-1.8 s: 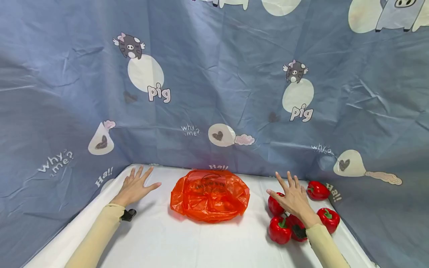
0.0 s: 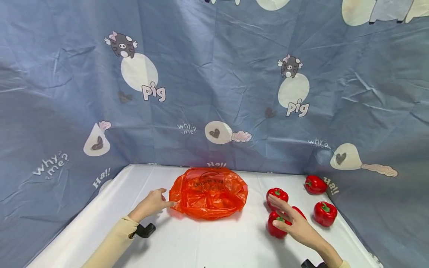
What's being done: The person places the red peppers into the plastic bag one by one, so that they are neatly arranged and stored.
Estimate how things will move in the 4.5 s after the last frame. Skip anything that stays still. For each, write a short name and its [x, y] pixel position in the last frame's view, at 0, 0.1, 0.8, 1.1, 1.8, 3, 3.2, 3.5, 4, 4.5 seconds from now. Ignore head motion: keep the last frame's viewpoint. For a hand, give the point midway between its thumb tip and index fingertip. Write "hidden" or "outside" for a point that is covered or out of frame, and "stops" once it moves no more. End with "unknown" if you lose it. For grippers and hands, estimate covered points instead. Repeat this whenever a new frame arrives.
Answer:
red bell pepper: [298, 214] [298, 214] [298, 214] [298, 214] [297, 212] [302, 195] stops
left hand: [166, 197] [168, 199] [174, 205] [171, 205] stops
right hand: [266, 208] [269, 209] [280, 215] [278, 217] [274, 213] [275, 221] stops

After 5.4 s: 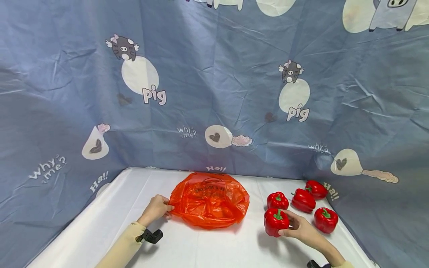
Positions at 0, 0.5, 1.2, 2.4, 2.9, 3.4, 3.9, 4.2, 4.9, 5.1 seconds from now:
red bell pepper: [276, 223] [256, 209] [226, 190] [201, 184] [198, 187] [198, 192] stops
right hand: [275, 219] [253, 207] [222, 189] [197, 182] [195, 186] [194, 190] [194, 190] [195, 189] [200, 190] [204, 191]

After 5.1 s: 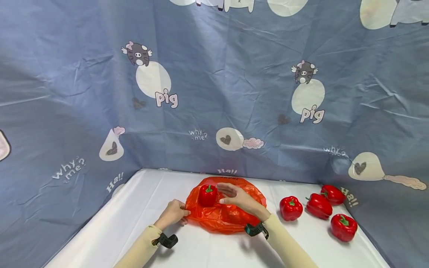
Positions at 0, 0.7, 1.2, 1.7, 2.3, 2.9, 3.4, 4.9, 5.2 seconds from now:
red bell pepper: [291, 208] [291, 208] [291, 208] [291, 208] [291, 208] [291, 208] [291, 208] [283, 200] [274, 200]
right hand: [214, 193] [232, 206] [247, 218] [277, 212] [297, 198] [292, 200] [287, 206] [277, 200] [267, 201]

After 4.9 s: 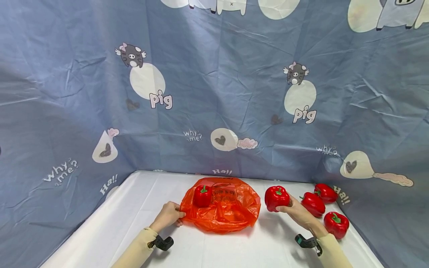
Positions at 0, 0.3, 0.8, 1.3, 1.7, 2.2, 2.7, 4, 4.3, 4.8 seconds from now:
red bell pepper: [277, 199] [267, 199] [251, 202] [236, 191] [227, 185] [223, 193] stops
right hand: [272, 199] [261, 200] [246, 201] [230, 189] [220, 186] [220, 192] [220, 193] [223, 185] [225, 183] [229, 192]

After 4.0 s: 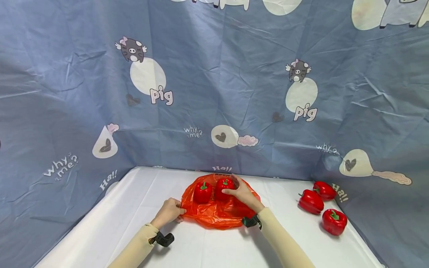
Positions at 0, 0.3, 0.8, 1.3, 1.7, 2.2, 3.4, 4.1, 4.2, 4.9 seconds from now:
right hand: [223, 182] [225, 180] [229, 189] [238, 207] [251, 213] [280, 208] [336, 205] [330, 220] stops

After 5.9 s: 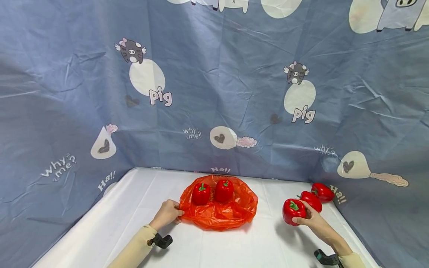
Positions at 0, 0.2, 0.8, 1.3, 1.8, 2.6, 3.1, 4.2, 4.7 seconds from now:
red bell pepper: [294, 212] [286, 211] [261, 208] [236, 199] [216, 199] [202, 207] stops
right hand: [290, 208] [281, 209] [255, 206] [230, 197] [211, 196] [196, 206] [199, 207] [219, 200] [234, 205]

